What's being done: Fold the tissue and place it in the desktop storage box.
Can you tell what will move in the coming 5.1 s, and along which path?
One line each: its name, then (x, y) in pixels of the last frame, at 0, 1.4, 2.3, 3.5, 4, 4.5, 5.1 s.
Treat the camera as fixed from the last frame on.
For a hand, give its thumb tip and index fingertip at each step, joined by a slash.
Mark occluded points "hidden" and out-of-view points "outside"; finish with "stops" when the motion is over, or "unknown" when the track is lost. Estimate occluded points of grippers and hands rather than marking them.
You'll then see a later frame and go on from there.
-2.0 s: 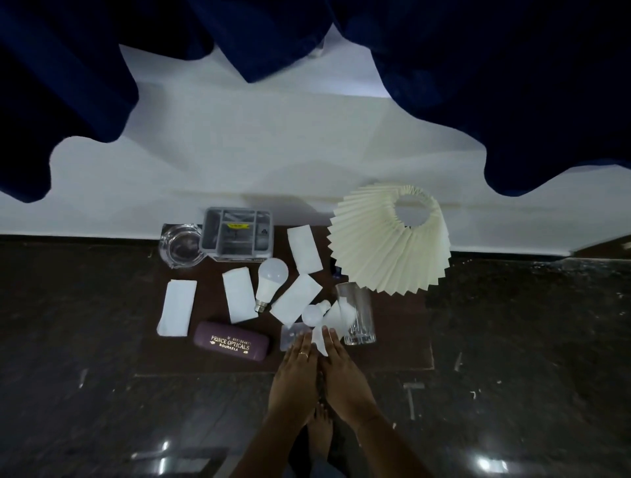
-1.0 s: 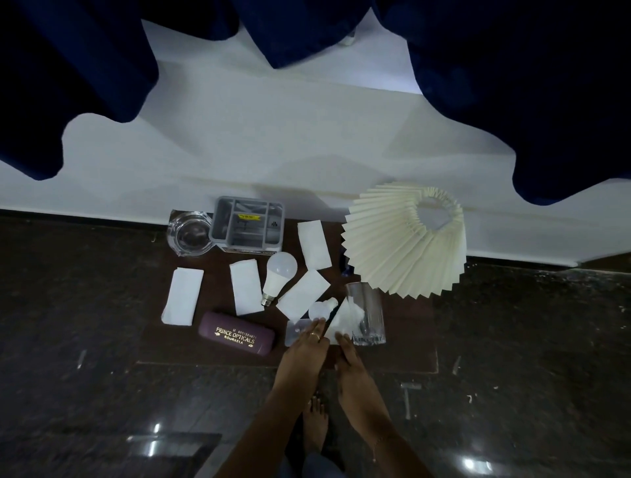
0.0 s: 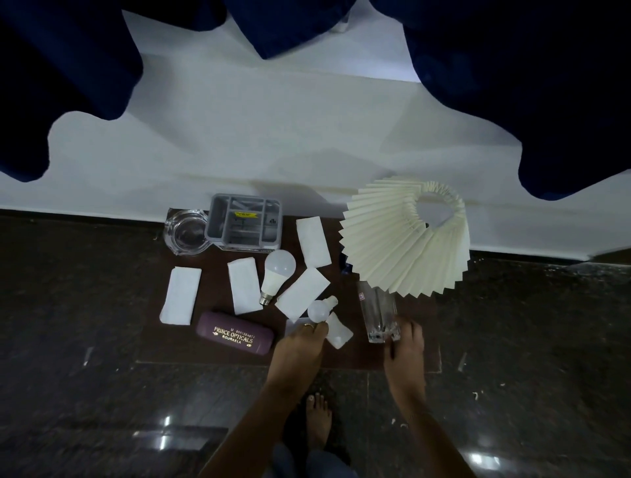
white paper tissue: (334, 330) (260, 240) (248, 196) (251, 206) stops
white paper tissue: (245, 286) (245, 286) (245, 286) (245, 286) (234, 282) (218, 274) (202, 208)
clear drinking glass: (380, 312) (299, 308) stops
left hand: (319, 351)/(326, 339) (236, 244)/(239, 227) (225, 207)/(223, 181) (215, 282)/(216, 273) (227, 277)/(228, 272) (213, 264)/(216, 268) (196, 203)/(190, 203)
right hand: (388, 338)/(393, 319) (267, 242)/(268, 236) (254, 194)/(256, 188) (247, 282)/(244, 267) (234, 279)/(230, 274) (223, 269)/(218, 254) (217, 190)/(194, 209)

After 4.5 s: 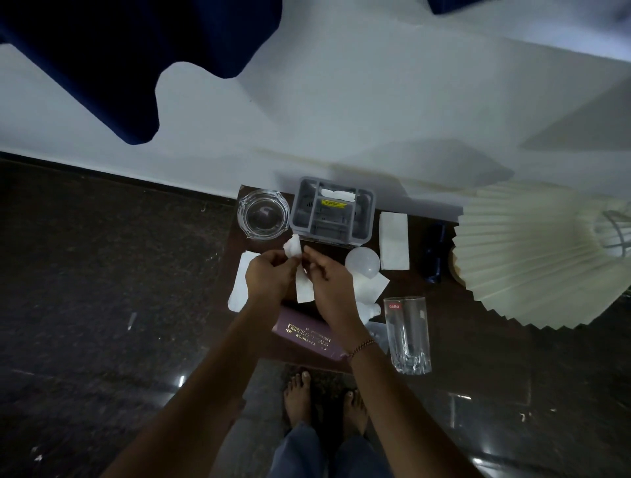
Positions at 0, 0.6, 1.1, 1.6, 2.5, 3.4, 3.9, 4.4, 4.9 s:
white paper tissue: (300, 268) (304, 196) (309, 182) (299, 212) stops
white paper tissue: (241, 282) (241, 282) (241, 282) (241, 282) (241, 282) (306, 263) (375, 208) (383, 198) (383, 207)
left hand: (299, 257)/(298, 260) (299, 189)/(293, 188) (287, 162)/(295, 163) (285, 169)/(293, 167) (229, 264)/(234, 261) (310, 251)/(306, 242) (350, 192)/(366, 206) (351, 172)/(367, 184) (364, 195)/(376, 201)
right hand: (312, 266)/(305, 247) (329, 176)/(298, 196) (339, 158)/(301, 166) (331, 167)/(306, 177) (273, 269)/(267, 268) (318, 252)/(322, 226) (399, 198)/(355, 209) (409, 185)/(362, 197) (427, 201)/(391, 212)

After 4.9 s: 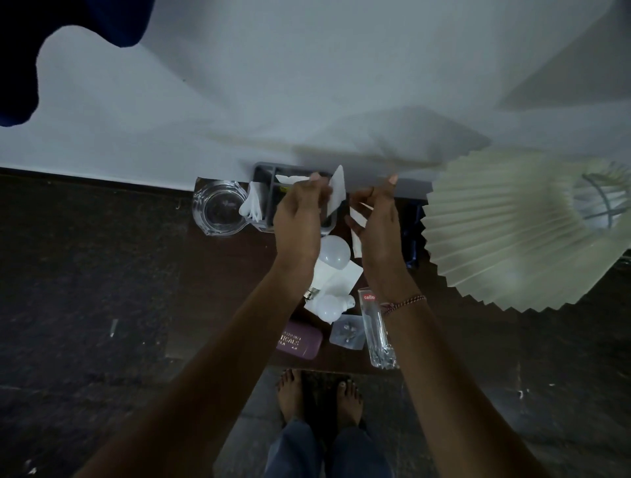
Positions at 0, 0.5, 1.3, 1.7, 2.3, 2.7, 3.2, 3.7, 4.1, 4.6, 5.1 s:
white paper tissue: (358, 232) (358, 232) (368, 200) (368, 199) (299, 180) (288, 177) (289, 185) (294, 201) stops
left hand: (315, 177)/(332, 184) (374, 207)/(378, 211) (375, 195)/(378, 211) (371, 209)/(360, 191) (286, 174)/(283, 175) (272, 181)/(274, 173) (270, 185)/(275, 176) (269, 185)/(278, 182) (286, 229)/(288, 225) (303, 299)/(308, 294) (304, 292)/(308, 294)
right hand: (389, 180)/(352, 195) (407, 208)/(375, 209) (388, 205)/(365, 213) (392, 221)/(366, 210) (332, 185)/(315, 180) (329, 175)/(311, 177) (325, 183)/(299, 190) (324, 180)/(300, 190) (372, 203)/(345, 207) (362, 254)/(354, 251) (354, 270)/(355, 251)

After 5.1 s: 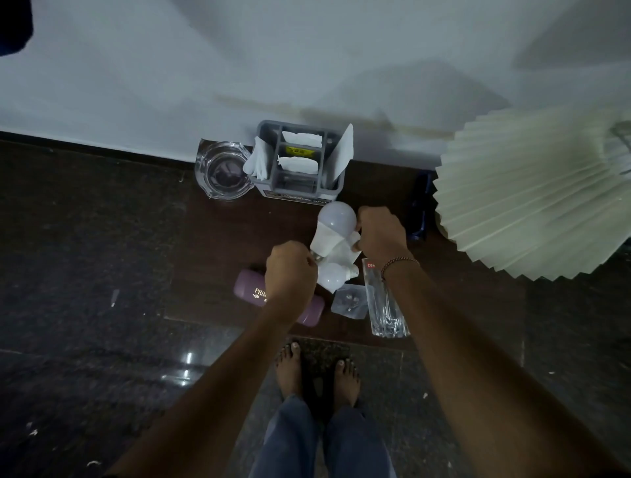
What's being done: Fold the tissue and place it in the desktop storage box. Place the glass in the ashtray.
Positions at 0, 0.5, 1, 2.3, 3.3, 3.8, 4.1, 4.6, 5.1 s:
white paper tissue: (341, 253) (344, 253) (351, 244) (299, 167) (298, 184) (293, 185) stops
clear drinking glass: (385, 300) (385, 300) (385, 300) (385, 300) (385, 300) (385, 300) (385, 300) (399, 298) (395, 311)
left hand: (307, 257)/(310, 261) (330, 250)/(330, 248) (338, 247)/(334, 247) (289, 167)/(278, 159) (282, 176)/(282, 164) (342, 268)/(361, 274) (367, 284)/(373, 298) (364, 270)/(378, 291) (360, 288)/(378, 305)
right hand: (359, 240)/(360, 221) (352, 242)/(358, 222) (357, 235)/(362, 221) (307, 184)/(311, 147) (321, 185)/(311, 166) (398, 264)/(393, 248) (431, 289)/(425, 272) (414, 290)/(406, 285) (414, 299)/(401, 291)

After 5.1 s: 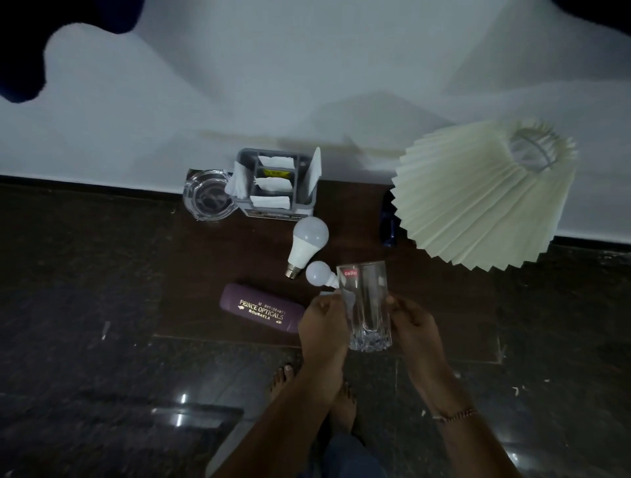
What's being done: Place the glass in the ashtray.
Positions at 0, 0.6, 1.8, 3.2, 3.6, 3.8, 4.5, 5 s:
clear drinking glass: (365, 306) (271, 257) (179, 180) (202, 180) stops
left hand: (334, 289)/(352, 303) (228, 243)/(247, 257) (166, 140)/(172, 141) (168, 163)/(165, 157) (161, 144)/(152, 154) (193, 178)/(191, 182) (282, 316)/(284, 315) (306, 384)/(311, 391)
right hand: (385, 297)/(374, 292) (239, 270)/(274, 241) (166, 160)/(193, 165) (215, 161)/(208, 161) (196, 134)/(213, 143) (226, 144)/(234, 141) (317, 304)/(307, 295) (353, 375)/(338, 370)

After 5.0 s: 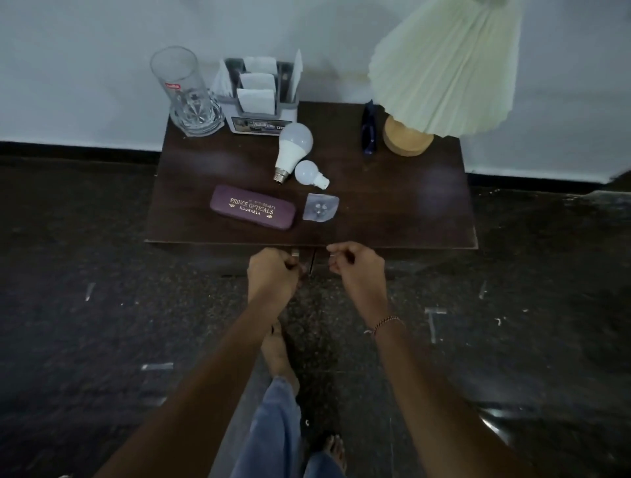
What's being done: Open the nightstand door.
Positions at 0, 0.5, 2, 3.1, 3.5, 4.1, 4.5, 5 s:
dark wooden nightstand door: (235, 261) (235, 261) (215, 269) (182, 323) (185, 321) (179, 316) stops
dark wooden nightstand door: (394, 263) (394, 263) (397, 279) (439, 336) (441, 340) (434, 344) stops
left hand: (298, 267)/(303, 273) (300, 284)/(293, 282) (282, 296)/(244, 295) (176, 405)/(164, 360) (180, 422)/(173, 382) (220, 433)/(205, 391) (277, 349)/(269, 303) (324, 251)/(316, 215)
right hand: (342, 253)/(328, 250) (331, 273)/(334, 268) (328, 282)/(355, 286) (467, 428)/(474, 377) (454, 434)/(458, 397) (423, 414)/(426, 376) (352, 331)/(355, 298) (350, 219)/(350, 198)

